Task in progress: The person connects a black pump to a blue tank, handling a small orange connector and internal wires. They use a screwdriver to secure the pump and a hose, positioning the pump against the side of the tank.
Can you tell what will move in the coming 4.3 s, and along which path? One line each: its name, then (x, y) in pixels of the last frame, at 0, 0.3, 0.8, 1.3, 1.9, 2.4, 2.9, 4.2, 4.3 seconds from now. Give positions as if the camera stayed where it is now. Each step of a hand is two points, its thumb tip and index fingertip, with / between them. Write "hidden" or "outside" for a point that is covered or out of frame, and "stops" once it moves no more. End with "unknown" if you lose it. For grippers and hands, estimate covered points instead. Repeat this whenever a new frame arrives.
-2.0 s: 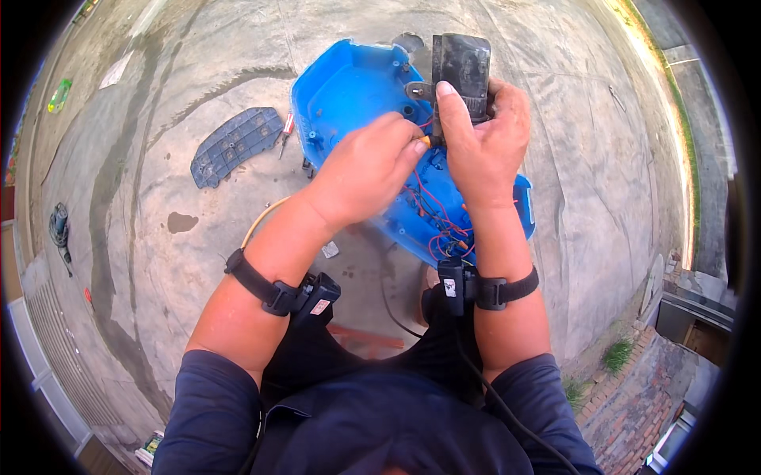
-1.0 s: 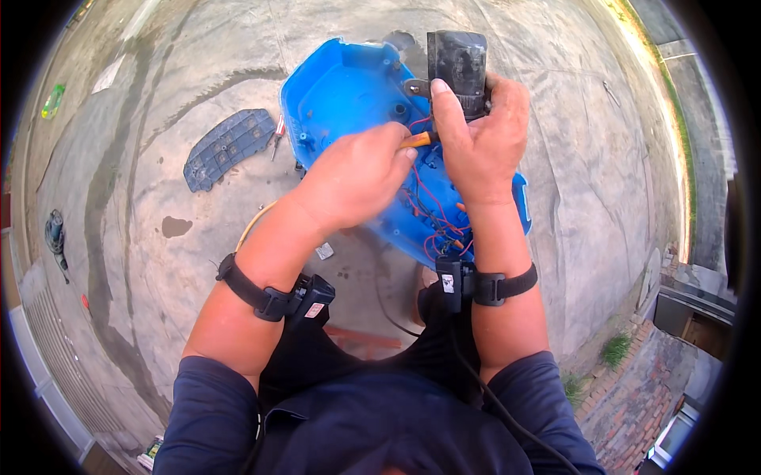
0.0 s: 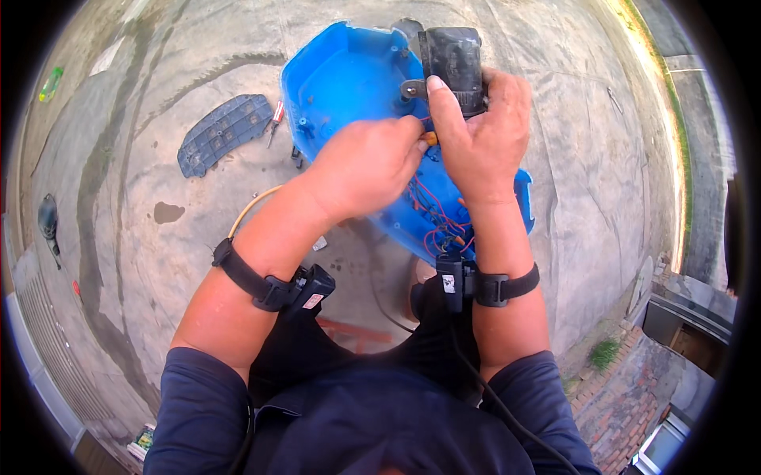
black pump: (453, 77) (460, 77) (455, 75) (453, 88) (473, 97) (470, 97) (463, 96) (449, 95) (449, 95)
orange rubber hose: (429, 139) (431, 137) (433, 137) (431, 143) (419, 140) (420, 145) stops
left hand: (415, 147)/(412, 142) (416, 148)/(416, 139) (429, 146)/(431, 132) (428, 155)/(427, 140) (417, 150)/(412, 133) (404, 152)/(404, 146) (404, 157)/(403, 150) stops
right hand: (431, 87)/(475, 76) (438, 85)/(480, 79) (437, 93)/(474, 73) (445, 103)/(471, 66) (457, 107)/(470, 69) (456, 100)/(468, 69) (450, 96)/(458, 86) (437, 97)/(443, 87) (437, 98)/(442, 87)

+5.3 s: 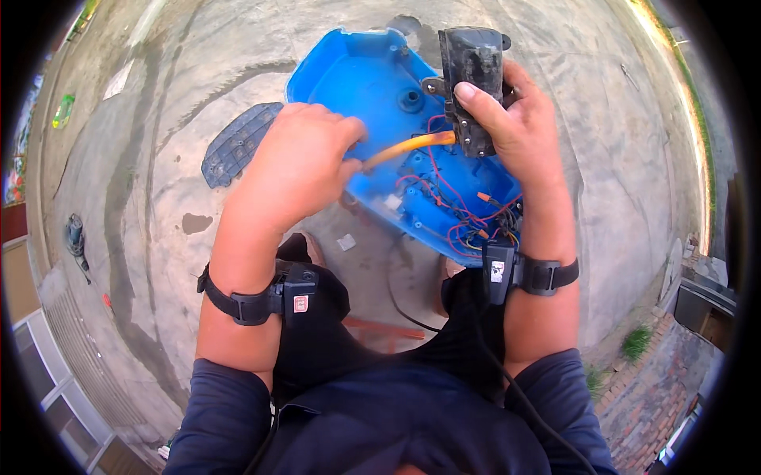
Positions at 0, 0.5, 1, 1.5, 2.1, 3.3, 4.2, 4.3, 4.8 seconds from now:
black pump: (472, 85) (465, 86) (463, 86) (460, 86) stops
orange rubber hose: (402, 147) (410, 142) (417, 140) (419, 141) (415, 140) hidden (411, 144) stops
left hand: (353, 162)/(358, 138) (374, 173)/(365, 158) (397, 158)/(396, 132) (432, 158)/(418, 121) (431, 149)/(427, 118) (431, 140)/(425, 147) (437, 151)/(424, 137) (436, 152)/(423, 138) (439, 162)/(425, 142)
right hand: (460, 88)/(465, 70) (449, 93)/(460, 72) (449, 92)/(460, 72) (447, 95)/(462, 72) stops

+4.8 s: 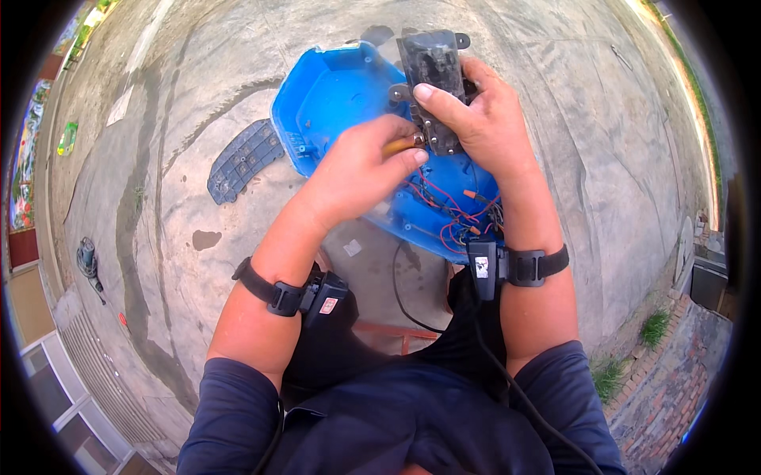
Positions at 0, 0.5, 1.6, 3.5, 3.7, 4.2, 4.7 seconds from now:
orange rubber hose: (398, 145) (397, 145) (396, 143) (404, 149) (404, 148) (426, 143) (428, 141)
small metal hose clamp: (419, 140) (416, 138) (409, 139) (413, 147) (404, 146) hidden hidden
left hand: (424, 157)/(411, 140) (418, 158)/(410, 134) (408, 149)/(408, 129) (406, 154)/(413, 138) (399, 156)/(406, 138) (424, 153)/(416, 146) (429, 140)/(426, 154)
right hand: (420, 93)/(432, 70) (420, 92)/(431, 71) (422, 90)/(434, 69) (459, 75)/(443, 70) (428, 98)/(443, 72) (432, 91)/(442, 70) (438, 86)/(447, 67)

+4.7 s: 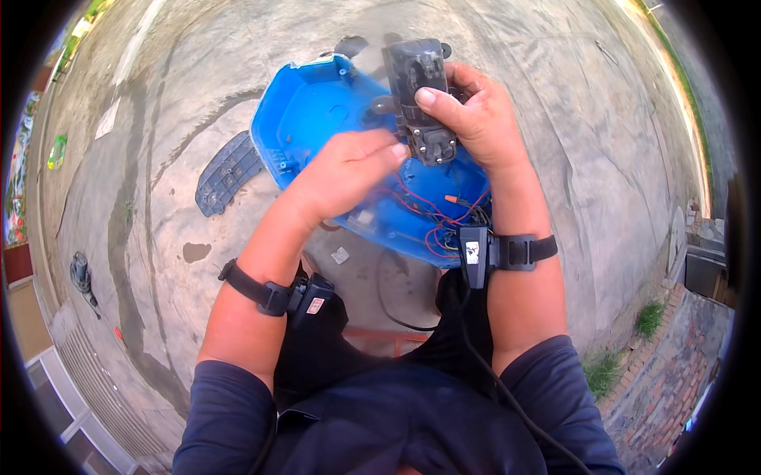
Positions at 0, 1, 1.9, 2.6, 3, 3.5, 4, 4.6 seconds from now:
black pump: (421, 100) (422, 99) (429, 103) (434, 101) (437, 97) (446, 94) (447, 92) (438, 86)
orange rubber hose: (405, 151) (399, 150) (353, 142) (326, 173) stops
small metal hose clamp: hidden hidden hidden (323, 121) (312, 92) hidden hidden hidden
left hand: (406, 151)/(404, 163) (394, 159)/(390, 155) (380, 157)/(373, 137) (339, 127)/(337, 92) (318, 93)/(313, 63) (312, 95)/(299, 67) (264, 95)/(257, 75) (376, 201)/(396, 194)
right hand: (413, 96)/(424, 74) (417, 91)/(421, 75) (421, 113)/(428, 75) (451, 81)/(435, 75) (484, 61)/(436, 71) (495, 57)/(440, 70) (496, 57)/(439, 67) (491, 56)/(435, 60)

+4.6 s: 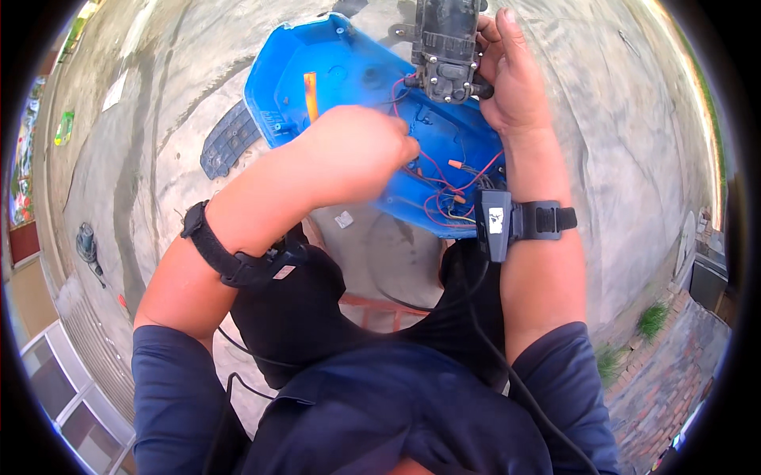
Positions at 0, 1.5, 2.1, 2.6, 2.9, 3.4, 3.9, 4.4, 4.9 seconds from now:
black pump: (447, 43) (469, 33) (512, 34) (558, 35) (559, 47) (529, 31) (502, 43) (464, 62) (425, 129)
blue plastic sprayer tank: (378, 125) (378, 125) (378, 125) (378, 125) (378, 125) (378, 125) (378, 125) (395, 122) (387, 119)
small metal hose clamp: hidden hidden (222, 229) (225, 250) (221, 245) stops
left hand: (377, 159)/(399, 154) (291, 117)/(316, 107) (237, 237)/(242, 231) (244, 258)/(246, 251) (252, 257)/(254, 249) (272, 243)/(272, 235) (276, 101)/(271, 77) (272, 75)/(267, 56) (277, 65)/(277, 48)
right hand: (504, 14)/(444, 17) (524, 12)/(476, 14) (585, 30)/(516, 18) (575, 15)/(574, 28) (578, 18)/(576, 32) (563, 13)/(548, 16) (524, 5)/outside (482, 35)/(462, 14) (439, 119)/(453, 115)

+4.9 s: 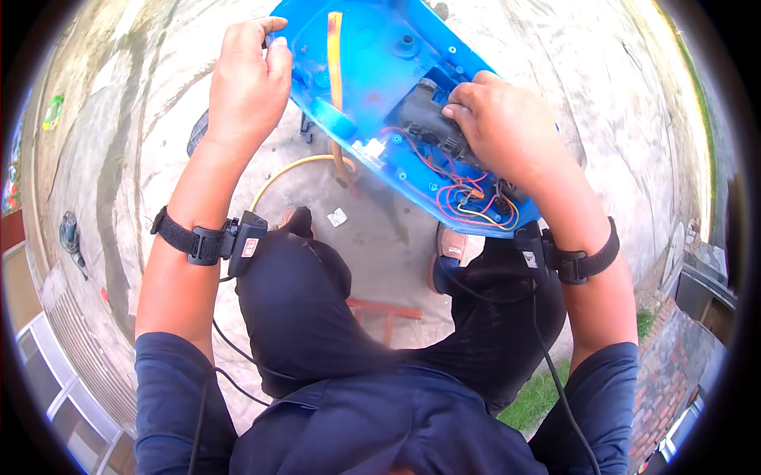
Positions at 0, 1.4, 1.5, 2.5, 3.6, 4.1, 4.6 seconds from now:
blue plastic sprayer tank: (398, 107) (357, 110) (355, 112) (417, 83) (442, 71) stops
orange rubber hose: (335, 74) (335, 74) (335, 74) (335, 74) (348, 16) stops
small metal hose clamp: hidden (487, 230) (488, 230) (574, 38) (377, 3) (367, 4) (375, 4)
left hand: (277, 40)/(278, 22) (186, 18)/(192, 7) (183, 20)/(191, 10) (288, 25)/(287, 8) (360, 47)/(343, 31) (368, 48)/(351, 24) (368, 47)/(355, 16)
right hand: (452, 112)/(466, 109) (488, 239)/(496, 231) (486, 238)/(494, 230) (592, 49)/(561, 25) outside (371, 5)/(363, 5) outside/(371, 4)

